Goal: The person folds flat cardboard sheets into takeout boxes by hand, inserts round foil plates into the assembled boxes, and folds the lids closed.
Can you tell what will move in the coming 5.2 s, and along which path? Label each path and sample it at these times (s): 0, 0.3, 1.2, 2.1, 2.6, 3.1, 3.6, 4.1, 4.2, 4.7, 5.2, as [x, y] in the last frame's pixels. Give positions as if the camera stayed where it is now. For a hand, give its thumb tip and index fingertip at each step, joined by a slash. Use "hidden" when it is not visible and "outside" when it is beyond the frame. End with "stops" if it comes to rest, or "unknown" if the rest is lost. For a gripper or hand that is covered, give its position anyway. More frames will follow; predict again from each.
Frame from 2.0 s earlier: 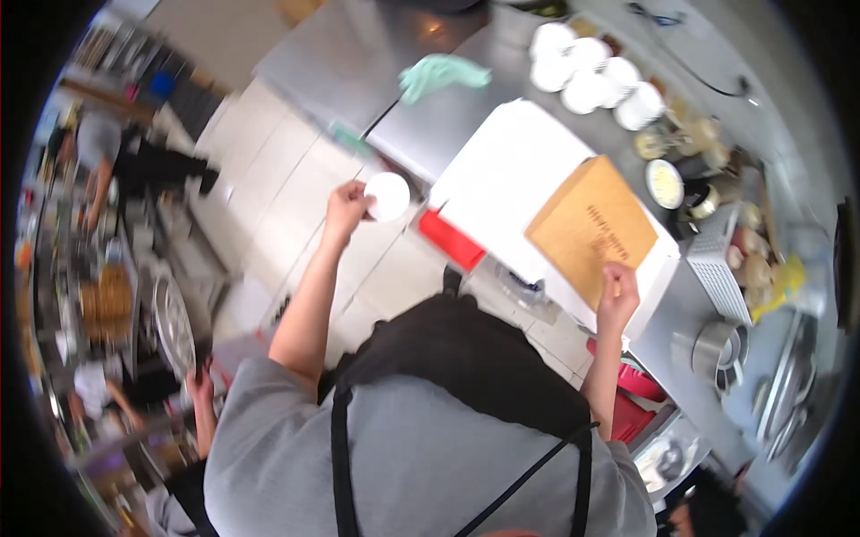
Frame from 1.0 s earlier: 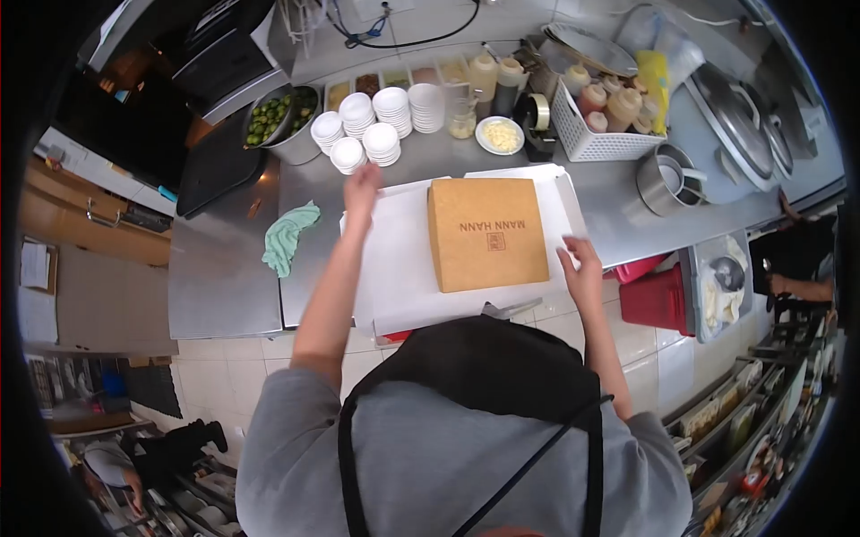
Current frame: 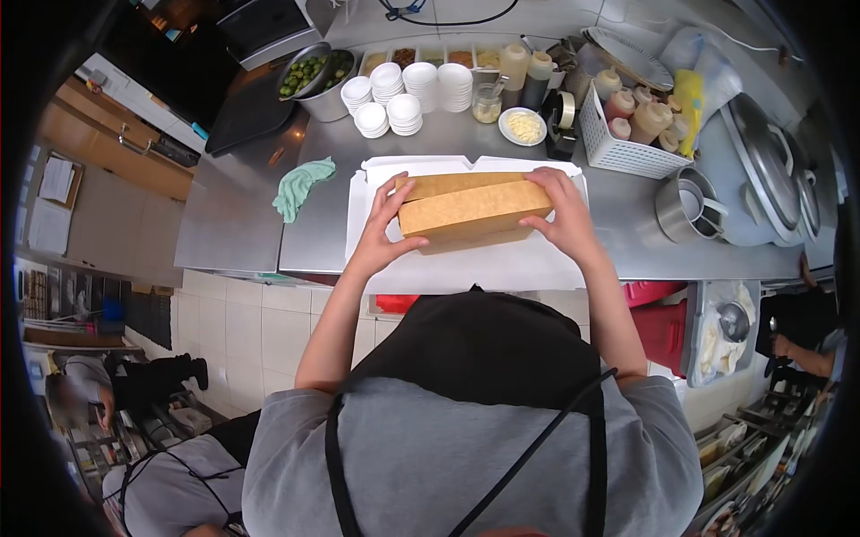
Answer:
brown Mann Hann takeout box: [473, 211] [469, 215] [414, 146] [647, 207] [631, 227] [622, 220] stops
brown Mann Hann takeout box: [464, 264] [464, 264] [464, 264] [464, 264] [473, 220] [408, 224] [355, 216] [361, 214] [354, 209] [323, 171] [412, 236]
left hand: [429, 246]/[415, 183] [398, 218]/[405, 191] [365, 196]/[354, 179] [382, 215]/[357, 191] [340, 234]/[332, 231] [323, 226]/[334, 224] [314, 218]/[344, 227] [333, 225]/[343, 234] [347, 237]/[342, 241] [150, 150]/[166, 123] [439, 215]/[436, 219]
right hand: [525, 225]/[531, 177] [459, 237]/[451, 200] [485, 161]/[516, 130] [690, 223]/[697, 209] [670, 225]/[676, 211] [478, 181]/[472, 179] [338, 222]/[347, 236] [347, 223]/[352, 231] [354, 210]/[355, 216] [335, 104]/[341, 116] [533, 238]/[500, 223]

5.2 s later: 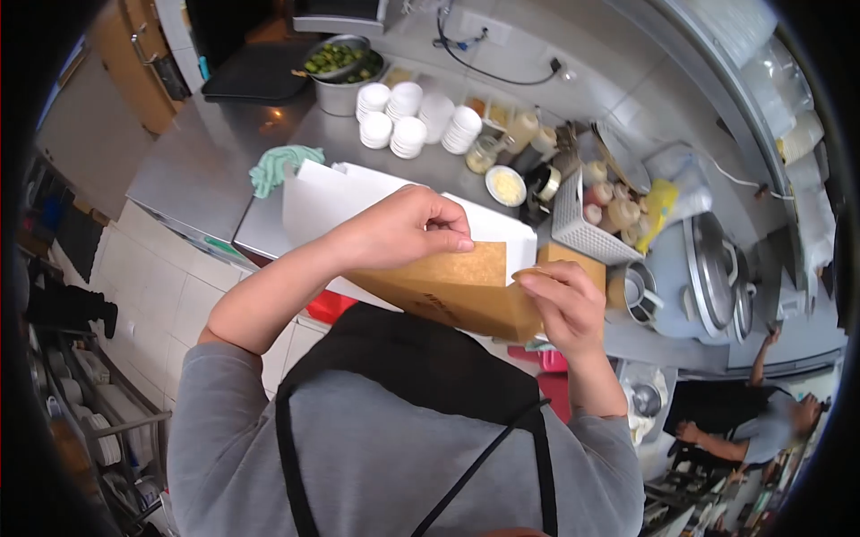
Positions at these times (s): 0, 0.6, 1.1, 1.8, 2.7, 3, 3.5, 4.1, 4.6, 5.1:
brown Mann Hann takeout box: [417, 255] [404, 265] [388, 270] [460, 132] [307, 178] [288, 182] [274, 149] [254, 143] [340, 91] [393, 75]
left hand: [469, 247]/[459, 248] [458, 277]/[451, 286] [451, 320]/[439, 328] [412, 186]/[401, 178] [362, 119]/[381, 126] [370, 149]/[369, 148] [369, 152]/[385, 153] [385, 168]/[389, 171] [406, 211]/[405, 208] [251, 11]/[340, 37]
right hand: [534, 287]/[524, 269] [528, 303]/[517, 293] [483, 323]/[463, 331] [530, 169]/[512, 126] [425, 191]/[432, 156] [457, 198]/[461, 162] [433, 229]/[416, 206] [415, 226]/[421, 211] [397, 124]/[470, 43] [473, 65]/[475, 37]

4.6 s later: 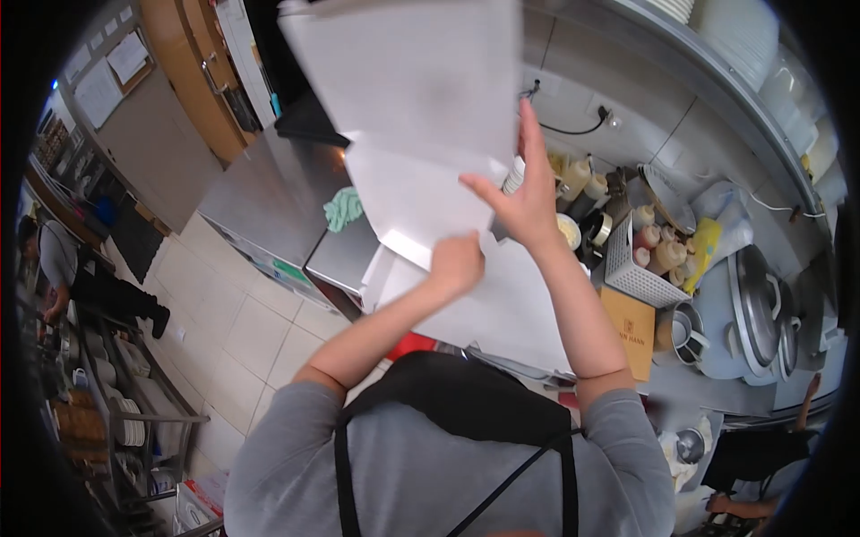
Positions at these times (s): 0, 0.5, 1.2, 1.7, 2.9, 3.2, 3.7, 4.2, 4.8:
brown Mann Hann takeout box: [417, 141] [465, 133] [473, 160] [481, 160] [411, 253] [425, 297] [439, 299] stops
left hand: [472, 251]/[470, 248] [347, 69]/[421, 97] [454, 100]/[462, 98] [459, 108]/[471, 113] [423, 260]/[402, 259] [446, 281]/[434, 295] [470, 336]/[458, 358] [477, 353]/[482, 366] [487, 354]/[492, 366]
right hand: [469, 172]/[523, 106] [527, 124]/[527, 99] [547, 182]/[535, 158] [538, 189]/[533, 165] [488, 257]/[506, 190] [497, 300]/[498, 275] [529, 327]/[510, 328] [531, 340]/[512, 338] [520, 352]/[504, 358]

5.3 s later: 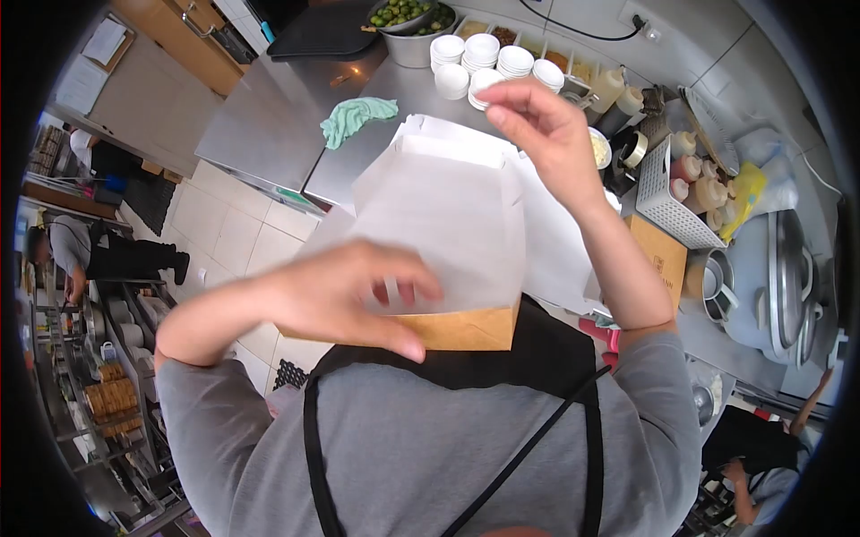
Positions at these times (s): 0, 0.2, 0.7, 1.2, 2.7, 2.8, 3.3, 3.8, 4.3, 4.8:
brown Mann Hann takeout box: [430, 235] [424, 197] [392, 152] [409, 165] [451, 174] [450, 178] [444, 156] [461, 151] [493, 192] [493, 225]
round foil plate: hidden hidden hidden [737, 135] [743, 135] [741, 138] [472, 205] [482, 212] [489, 226] hidden
left hand: [423, 301]/[419, 297] [330, 276]/[335, 243] [422, 302]/[425, 292] [339, 135]/[342, 142] [392, 173]/[396, 173] [394, 176]/[394, 172] [384, 157]/[391, 157] [398, 150]/[398, 141] [432, 161]/[431, 161] [441, 182]/[448, 167]
right hand: [496, 114]/[484, 101] [531, 121]/[523, 110] [450, 129]/[441, 113] [539, 124]/[528, 105] [710, 105]/[708, 101] [710, 109]/[707, 101] [495, 264]/[482, 254] [519, 125]/[521, 121] [553, 186]/[555, 182] [554, 197]/[546, 187]

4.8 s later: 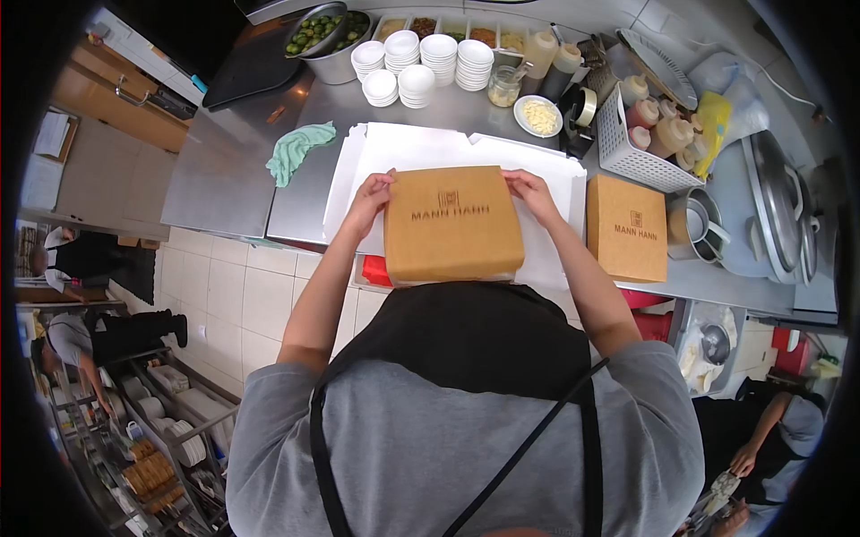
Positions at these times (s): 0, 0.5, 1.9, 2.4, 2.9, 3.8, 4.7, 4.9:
brown Mann Hann takeout box: [453, 223] [460, 216] [441, 177] [450, 168] [450, 162] [454, 141] [622, 212] [635, 234]
left hand: [389, 194]/[393, 177] [376, 177]/[381, 171] [506, 152]/[521, 135] [430, 187]/[427, 127] [381, 155]/[388, 134] [358, 158]/[349, 133] [502, 197]/[499, 170] [476, 203]/[478, 188]
right hand: [509, 179]/[498, 171] [513, 177]/[512, 165] [498, 188]/[522, 148] [484, 175]/[484, 135] [405, 195]/[390, 156] [410, 146]/[402, 101] [675, 243]/[670, 236] [677, 251]/[677, 247]

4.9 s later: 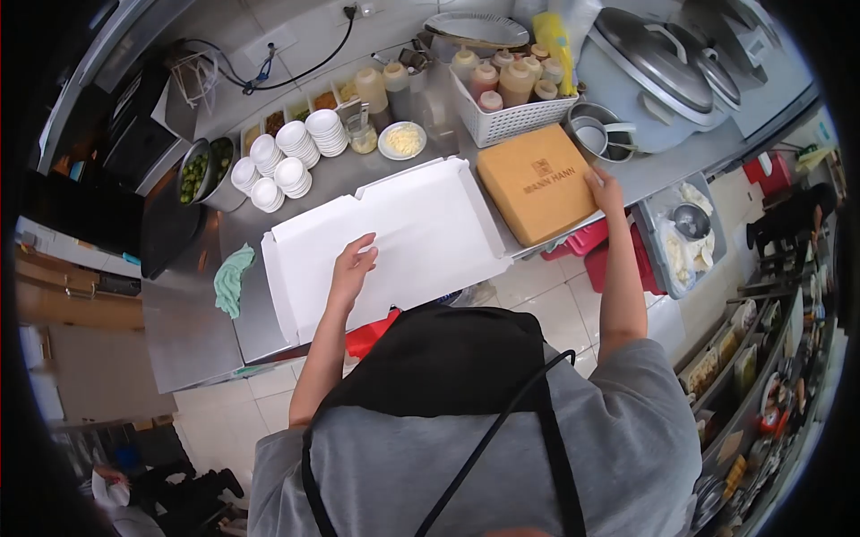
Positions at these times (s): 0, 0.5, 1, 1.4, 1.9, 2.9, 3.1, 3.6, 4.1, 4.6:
brown Mann Hann takeout box: [387, 246] [387, 246] [366, 250] [375, 247] [251, 218] [330, 253] [334, 264] [321, 289] [321, 305] [299, 278]
left hand: [375, 249]/[373, 235] [283, 308]/[271, 303] [292, 317]/[281, 305] [279, 306]/[280, 306] [119, 314]/[120, 294] [360, 228]/[354, 234] [366, 232]/[364, 244] [372, 273]/[361, 294] [382, 310]/[378, 321] [317, 279]/[312, 275]
right hand: [585, 172]/[585, 168] [364, 268]/[360, 262] [274, 290]/[287, 296] [288, 286]/[291, 286] [140, 211]/[153, 225] [442, 232]/[418, 209] [440, 246]/[422, 228] [431, 259]/[403, 268] [405, 303]/[386, 321] [389, 187]/[384, 175]

